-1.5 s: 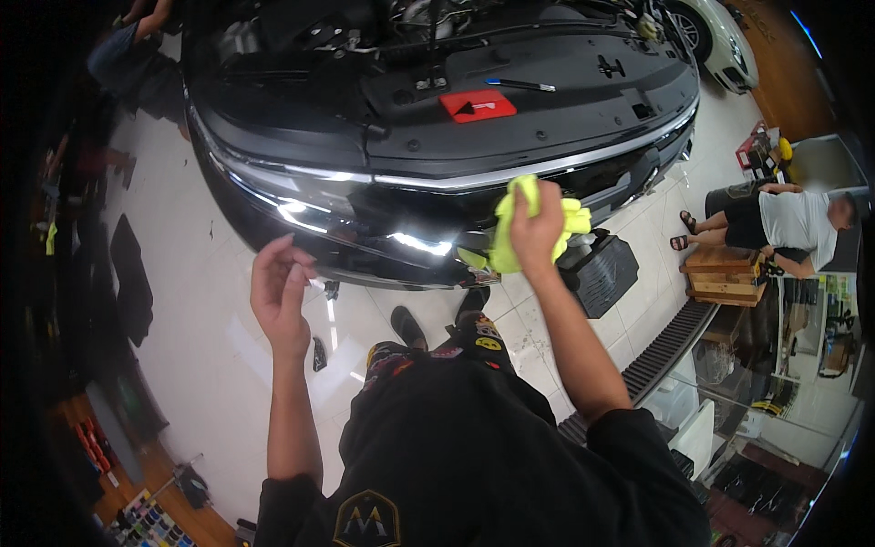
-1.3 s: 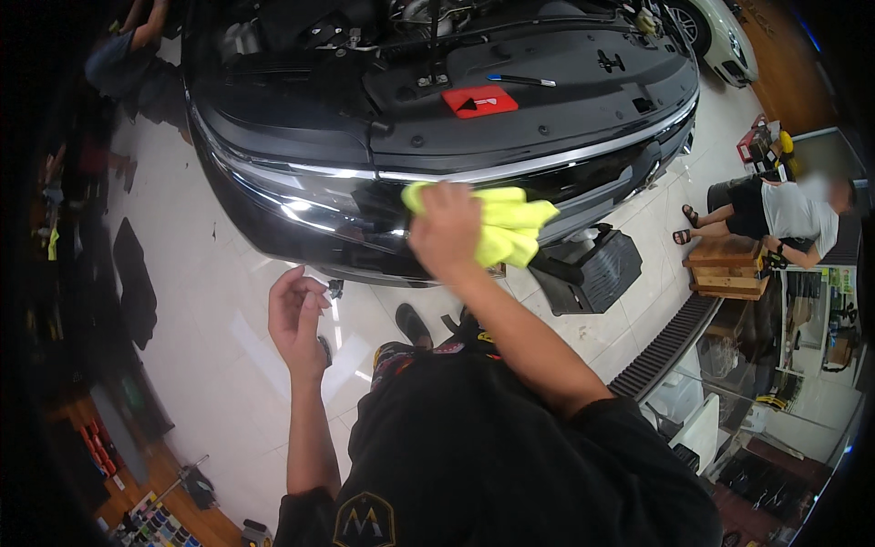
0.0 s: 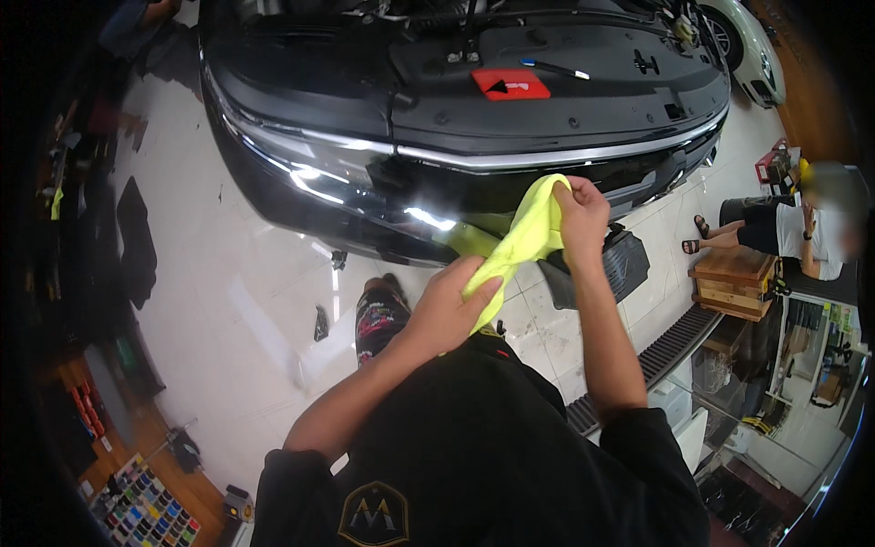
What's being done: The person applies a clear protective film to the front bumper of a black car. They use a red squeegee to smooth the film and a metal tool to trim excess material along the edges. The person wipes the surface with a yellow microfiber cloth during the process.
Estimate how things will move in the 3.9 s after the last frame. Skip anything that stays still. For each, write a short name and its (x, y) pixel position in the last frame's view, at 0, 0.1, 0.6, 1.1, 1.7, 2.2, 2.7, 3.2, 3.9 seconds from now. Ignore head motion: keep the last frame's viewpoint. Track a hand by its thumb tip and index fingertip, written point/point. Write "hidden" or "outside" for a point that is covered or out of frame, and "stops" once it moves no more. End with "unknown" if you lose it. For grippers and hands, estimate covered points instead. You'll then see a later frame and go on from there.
yellow microfiber cloth: (524, 239) (524, 234) (444, 240) (382, 272) (595, 233) (613, 6) (600, 34) stops
slim metal knife with blue tip: (555, 68) (555, 68) (555, 68) (555, 68) (555, 68) (555, 68) (538, 64) (632, 262) hidden
left hand: (497, 283)/(489, 275) (507, 281)/(500, 269) (392, 264)/(390, 261) (314, 306)/(322, 295) (431, 214)/(455, 183) (518, 243)/(521, 234) (511, 297)/(515, 286) (528, 340)/(534, 330) (546, 373)/(548, 364)
right hand: (557, 187)/(553, 189) (555, 180)/(548, 184) (498, 187)/(484, 191) (407, 221)/(401, 220) (635, 234)/(642, 200) (655, 1)/outside (547, 78)/(544, 62) (623, 276)/(629, 268) (722, 544)/(730, 541)

